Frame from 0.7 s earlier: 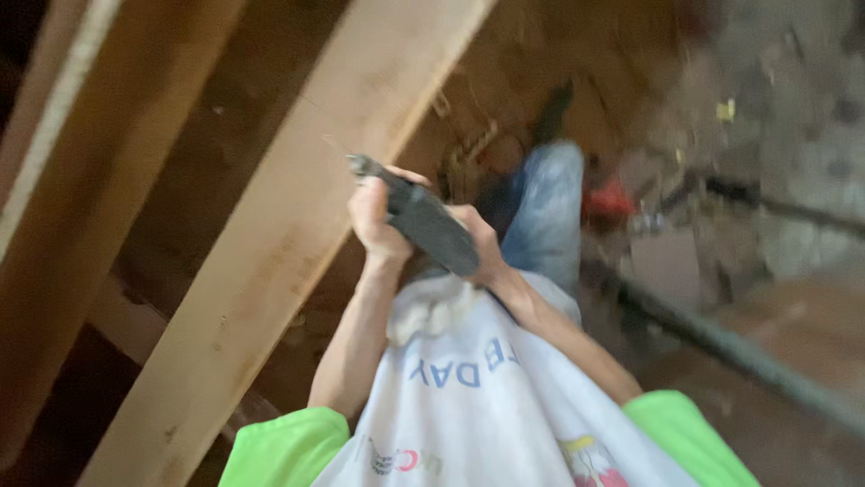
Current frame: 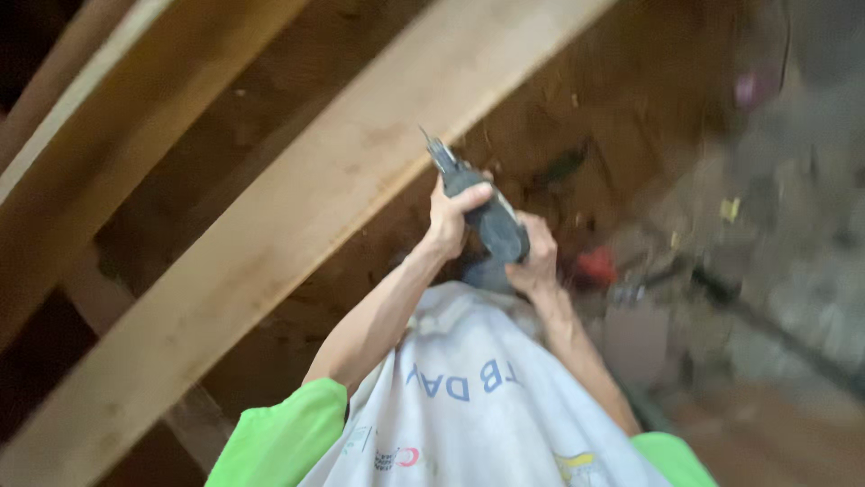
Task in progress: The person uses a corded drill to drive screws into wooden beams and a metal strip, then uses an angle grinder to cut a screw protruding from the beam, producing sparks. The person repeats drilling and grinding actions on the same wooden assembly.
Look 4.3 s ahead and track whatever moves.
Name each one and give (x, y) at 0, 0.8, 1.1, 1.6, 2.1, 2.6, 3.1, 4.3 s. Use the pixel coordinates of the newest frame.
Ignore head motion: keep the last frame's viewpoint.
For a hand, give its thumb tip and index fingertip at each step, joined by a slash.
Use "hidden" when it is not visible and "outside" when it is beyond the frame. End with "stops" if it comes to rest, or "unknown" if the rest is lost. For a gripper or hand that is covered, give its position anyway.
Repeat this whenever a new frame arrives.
dark gray corded drill: (482, 214) (438, 267) (394, 215) (335, 156) outside outside outside outside
left hand: (479, 187)/(468, 169) (439, 226)/(462, 224) (377, 181)/(412, 176) (307, 118)/(349, 105) outside outside (232, 5)/outside outside
right hand: (499, 243)/(509, 216) (552, 371)/(556, 366) (502, 325)/(501, 328) (601, 139)/(616, 109) outside outside outside outside

